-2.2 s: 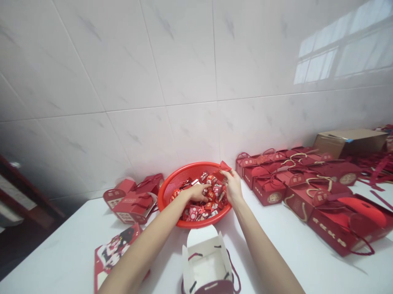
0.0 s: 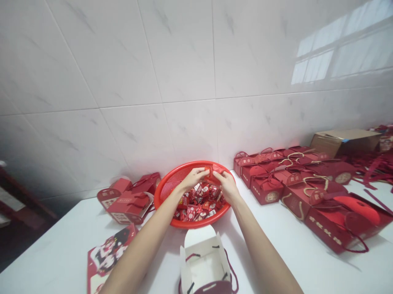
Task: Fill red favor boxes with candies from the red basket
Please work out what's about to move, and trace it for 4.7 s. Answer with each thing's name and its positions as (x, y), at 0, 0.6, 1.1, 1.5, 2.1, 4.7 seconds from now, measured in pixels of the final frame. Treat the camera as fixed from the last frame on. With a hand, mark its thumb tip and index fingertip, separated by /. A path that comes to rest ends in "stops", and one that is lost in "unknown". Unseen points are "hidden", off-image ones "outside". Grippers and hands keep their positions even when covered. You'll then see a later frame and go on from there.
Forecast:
handful of red wrapped candies: (217, 171) (220, 172) (221, 171) (220, 171) (214, 185) (204, 273)
left hand: (213, 172)/(212, 176) (203, 182)/(207, 180) (199, 198)/(203, 195) (205, 174)/(203, 180) (194, 194)/(196, 193) outside/(185, 293)
right hand: (211, 171)/(212, 171) (216, 170)/(219, 168) (217, 170)/(219, 168) (218, 169)/(219, 167) (212, 187)/(208, 178) (216, 248)/(206, 244)

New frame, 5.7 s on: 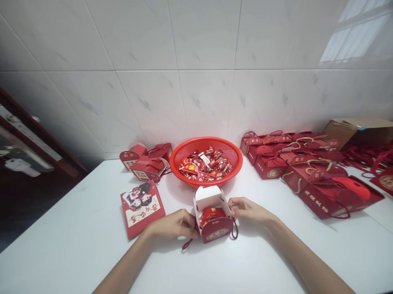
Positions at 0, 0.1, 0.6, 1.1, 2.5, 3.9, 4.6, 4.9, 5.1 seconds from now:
red favor box with round gold emblem: (214, 217) (214, 217) (213, 216) (213, 216) (217, 222) (225, 226) (226, 218) stops
left hand: (198, 241)/(193, 243) (198, 243)/(194, 245) (198, 231)/(199, 237) (191, 224)/(186, 238) (214, 215)/(206, 216) (222, 229)/(219, 219) (223, 217)/(224, 211) (219, 213)/(223, 204) (209, 208)/(209, 199)
right hand: (228, 213)/(229, 214) (233, 222)/(230, 218) (232, 226)/(230, 226) (242, 212)/(245, 215) (219, 216)/(224, 222) (257, 195)/(258, 194) (237, 224)/(231, 209) (239, 215)/(234, 203) (243, 195)/(239, 192)

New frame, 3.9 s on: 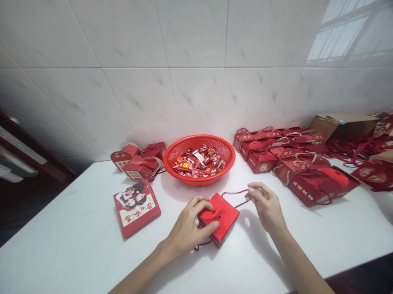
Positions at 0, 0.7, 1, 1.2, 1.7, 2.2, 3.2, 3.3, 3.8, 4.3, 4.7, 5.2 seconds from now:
red favor box with round gold emblem: (219, 219) (219, 211) (219, 212) (220, 212) (221, 215) (219, 211) (227, 212) (226, 211) (227, 210) (229, 204) (228, 205) (254, 194)
left hand: (215, 222)/(213, 213) (216, 210)/(217, 205) (213, 207)/(216, 198) (203, 203)/(203, 194) (210, 225)/(201, 238) (209, 210)/(199, 218) (199, 182)/(204, 184) (203, 188)/(205, 185) (221, 199)/(219, 185) (226, 196)/(232, 186) (225, 198)/(224, 183) (226, 202)/(223, 178)
right hand: (248, 187)/(249, 187) (230, 216)/(224, 203) (232, 208)/(227, 197) (235, 189)/(232, 186) (227, 199)/(224, 199) (227, 205)/(220, 193) (245, 175)/(240, 167) (244, 176)/(239, 168) (227, 188)/(225, 182) (223, 188)/(221, 180) (227, 186)/(223, 180) (264, 163)/(266, 159)

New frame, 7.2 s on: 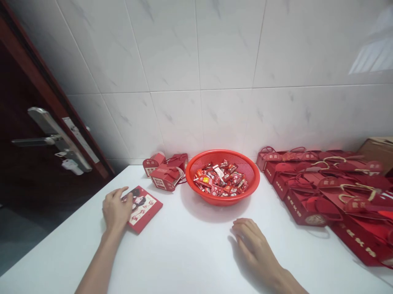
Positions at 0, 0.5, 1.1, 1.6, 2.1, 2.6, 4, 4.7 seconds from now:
red favor box with rectangular cream label: (165, 178) (166, 175) (230, 245) (243, 242) (243, 237) (238, 234) (238, 242) (231, 240)
flat red box with cartoon couple: (140, 207) (130, 205) stops
left hand: (134, 191)/(135, 188) (175, 183)/(175, 190) (210, 222)/(207, 237) (222, 228)/(230, 239) (229, 231)/(242, 232) (230, 234)/(228, 202) (230, 255)/(230, 217) (218, 211)/(219, 204)
right hand: (238, 235)/(231, 235) (239, 233)/(233, 236) (248, 226)/(240, 214) (253, 220)/(245, 212) (253, 226)/(242, 214) (244, 238)/(240, 221) (264, 253)/(246, 219) (266, 228)/(247, 215)

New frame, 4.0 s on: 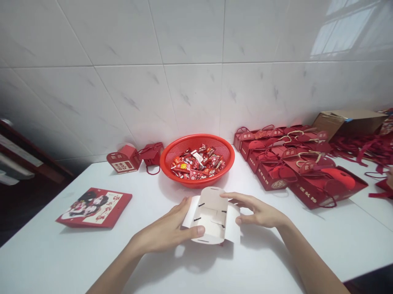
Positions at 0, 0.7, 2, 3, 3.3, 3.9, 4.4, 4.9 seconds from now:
handful of dark red wrapped candies: hidden hidden hidden (232, 168) (233, 182) (228, 186) (231, 183) (230, 183)
left hand: (205, 231)/(206, 198) (193, 195)/(195, 188) (198, 152)/(195, 152) (229, 165)/(228, 161) (222, 161)/(225, 161) (195, 168)/(197, 164) (202, 149)/(200, 148) (201, 148)/(198, 142)
right hand: (236, 221)/(221, 196) (236, 201)/(221, 193) (221, 197)/(221, 197) (244, 178)/(231, 177) (233, 186)/(226, 188) (228, 190)/(225, 192) (233, 184)/(228, 190) (232, 184)/(227, 189)

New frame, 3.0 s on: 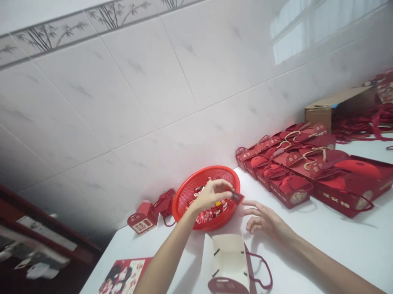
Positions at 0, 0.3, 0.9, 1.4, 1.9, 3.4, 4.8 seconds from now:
handful of dark red wrapped candies: (237, 198) (245, 212) (242, 218) (243, 214) (243, 214) (244, 215) (220, 179)
left hand: (233, 196)/(232, 192) (227, 192)/(231, 191) (209, 205)/(209, 200) (206, 186)/(205, 185) (205, 186)/(202, 180) (206, 204)/(207, 196) (214, 178)/(212, 174)
right hand: (252, 205)/(242, 207) (245, 218)/(241, 221) (242, 224)/(242, 227) (244, 216)/(244, 223) (244, 215)/(243, 222) (245, 215)/(245, 223) (217, 176)/(217, 179)

